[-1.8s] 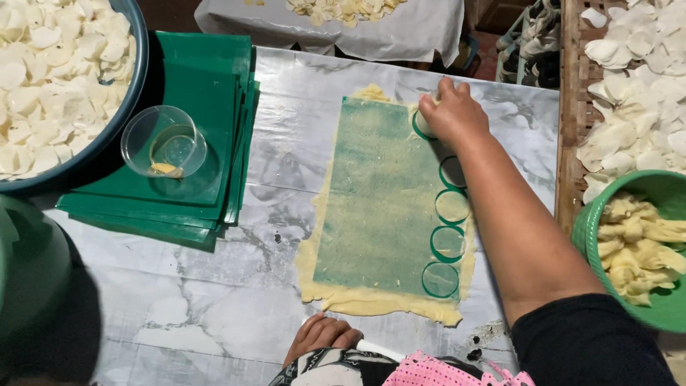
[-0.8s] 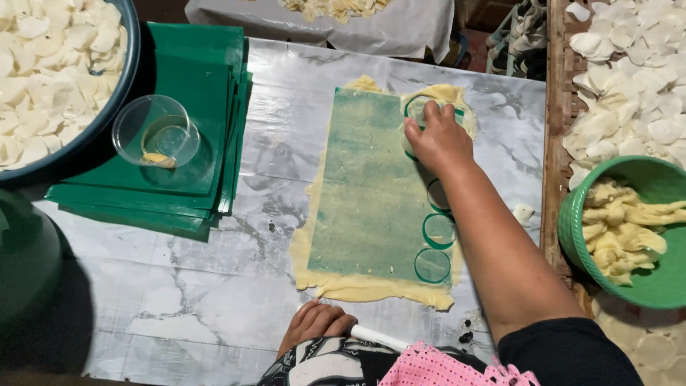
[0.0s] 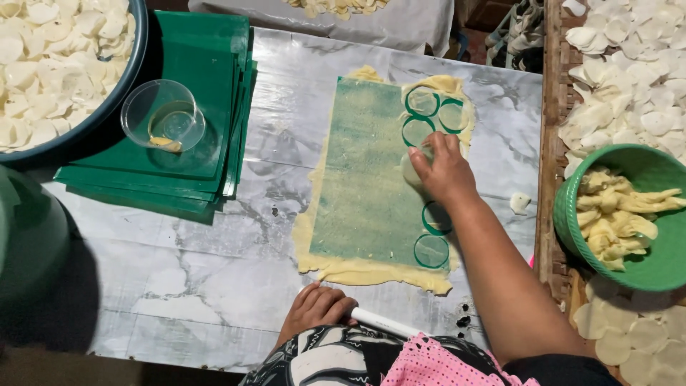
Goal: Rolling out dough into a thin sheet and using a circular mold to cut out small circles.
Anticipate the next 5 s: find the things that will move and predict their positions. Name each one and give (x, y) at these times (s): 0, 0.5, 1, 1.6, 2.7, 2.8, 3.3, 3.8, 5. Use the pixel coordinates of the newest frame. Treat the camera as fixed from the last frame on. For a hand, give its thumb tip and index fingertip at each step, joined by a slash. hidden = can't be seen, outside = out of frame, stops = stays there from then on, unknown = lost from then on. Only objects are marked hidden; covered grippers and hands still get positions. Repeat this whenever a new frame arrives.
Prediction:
small translucent cup cutter: (417, 168) (413, 163) (427, 197) (411, 196) (407, 240) (406, 237) (404, 234) (378, 245) (392, 216)
right hand: (411, 153)/(426, 145) (403, 151)/(422, 144) (421, 187)/(432, 172) (396, 190)/(413, 180) (396, 241)/(410, 221) (390, 236)/(408, 219) (389, 230)/(405, 215) (373, 250)/(385, 225) (381, 221)/(393, 194)

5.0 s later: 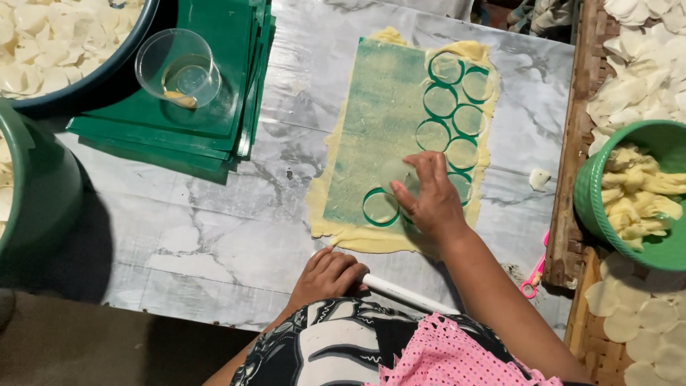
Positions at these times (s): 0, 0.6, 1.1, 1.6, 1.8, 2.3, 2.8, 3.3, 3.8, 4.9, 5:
small translucent cup cutter: (405, 182) (389, 171) (405, 152) (397, 141) (395, 139) (417, 116) (405, 110) (404, 107) (414, 73) (397, 44) (383, 53)
white rolling pin: (407, 296) (405, 297) (403, 296) (404, 295) (401, 294) (397, 294) (395, 294) (395, 293) (395, 290) (390, 287) (388, 286)
right hand: (393, 187)/(407, 160) (373, 171)/(389, 154) (396, 152)/(409, 132) (383, 142)/(398, 124) (380, 142)/(394, 127) (403, 111)/(413, 98) (391, 106)/(405, 91) (388, 105)/(403, 92) (403, 60)/(417, 49) (385, 30)/(398, 20) (370, 37)/(384, 29)

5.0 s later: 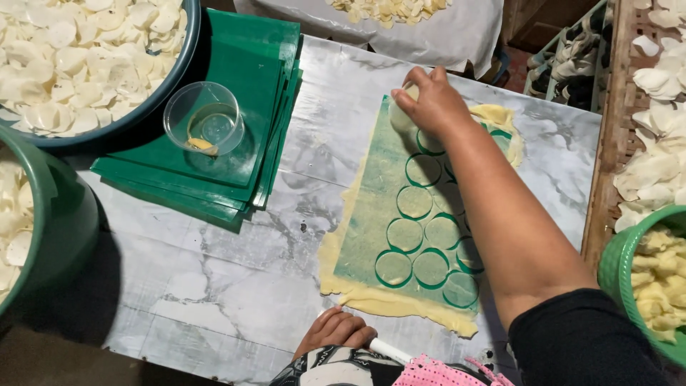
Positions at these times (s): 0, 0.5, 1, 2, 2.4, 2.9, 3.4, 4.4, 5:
small translucent cup cutter: (405, 108) (399, 109) (394, 141) (389, 177) (378, 180) (388, 189) (363, 214) (353, 257) (364, 261)
white rolling pin: (398, 355) (398, 351) (405, 354) (408, 360) (412, 367) (413, 369) (413, 363) (408, 357) (413, 365)
right hand: (393, 93)/(407, 84) (387, 97)/(401, 84) (381, 131)/(391, 117) (379, 166)/(388, 154) (365, 179)/(376, 162) (379, 176)/(388, 162) (349, 213)/(361, 193) (336, 265)/(343, 241) (353, 264)/(359, 242)

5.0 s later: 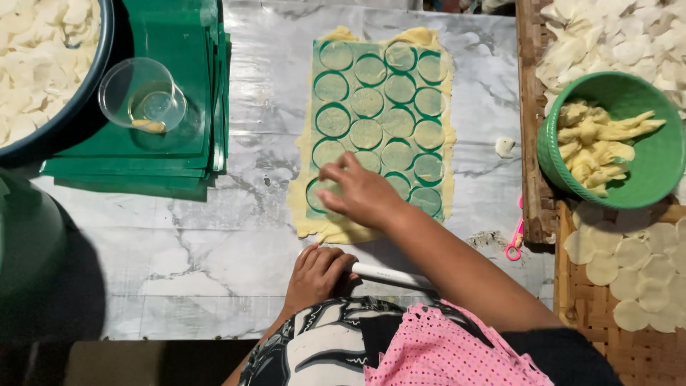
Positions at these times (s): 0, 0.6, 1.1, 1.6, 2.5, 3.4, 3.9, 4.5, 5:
small translucent cup cutter: (330, 193) (432, 198) (515, 202) stops
white rolling pin: (394, 277) (402, 281) (399, 280) (402, 277) (399, 281) (377, 287) (372, 292) (367, 299) (368, 299)
yellow dough edge trimmings: hidden hidden (439, 214) (448, 209) (413, 237) (374, 241) (336, 259) (297, 212) (295, 176)
left hand: (357, 273)/(351, 257) (358, 275)/(352, 260) (354, 273)/(350, 262) (356, 270)/(352, 258) (355, 270)/(354, 259) (347, 278)/(343, 262) (341, 278)/(333, 248) (332, 281)/(324, 273) (332, 279)/(325, 273)
right hand: (320, 197)/(323, 179) (485, 192)/(509, 163) (439, 187)/(450, 182) (454, 194)/(464, 185) (412, 231)/(432, 227) (367, 243)/(386, 230) (346, 286)/(342, 268) (311, 233)/(303, 222) (302, 199)/(300, 176)

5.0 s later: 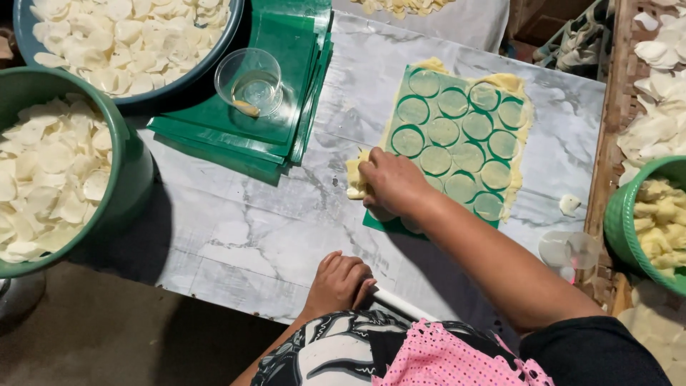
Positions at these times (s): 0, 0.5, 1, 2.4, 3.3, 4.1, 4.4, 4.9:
white rolling pin: (404, 308) (396, 303) (394, 299) hidden (390, 295) (403, 301) (405, 304) (413, 310)
yellow dough edge trimmings: (358, 175) (365, 137) (381, 85) (440, 53) (494, 74) (526, 150) (533, 173) (520, 183)
right hand: (359, 198)/(362, 176) (373, 158)/(372, 141) (390, 100)/(388, 85) (439, 78)/(448, 56) (497, 95)/(500, 51) (525, 159)/(535, 127) (531, 180)/(536, 168) (514, 183)/(514, 175)

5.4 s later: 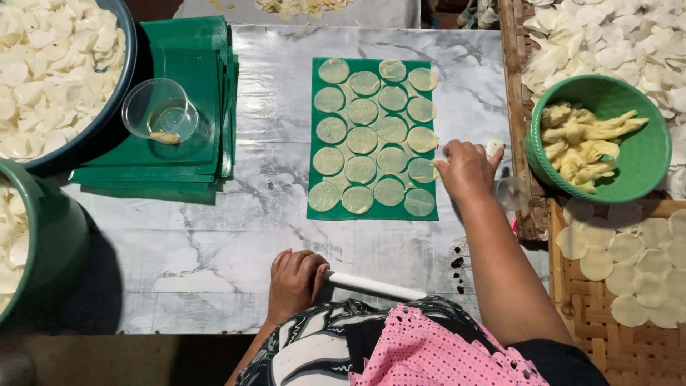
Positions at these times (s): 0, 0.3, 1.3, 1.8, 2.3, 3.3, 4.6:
white rolling pin: (374, 286) (367, 288) (339, 274) stops
yellow dough edge trimmings: (439, 164) (454, 177) (474, 183) (474, 183) (474, 183) (474, 183) hidden
small thin dough scrap: hidden hidden (402, 173) (369, 192) (374, 179) (409, 148) (405, 120)
left hand: (324, 266)/(320, 260) (316, 266)/(315, 259) (252, 192)/(232, 173) (251, 191)/(233, 175) stops
right hand: (435, 164)/(447, 158) (451, 184)/(452, 179) (405, 177)/(410, 175) (371, 197)/(370, 196) (376, 176)/(381, 175) (412, 142)/(417, 140) (406, 115)/(409, 114)

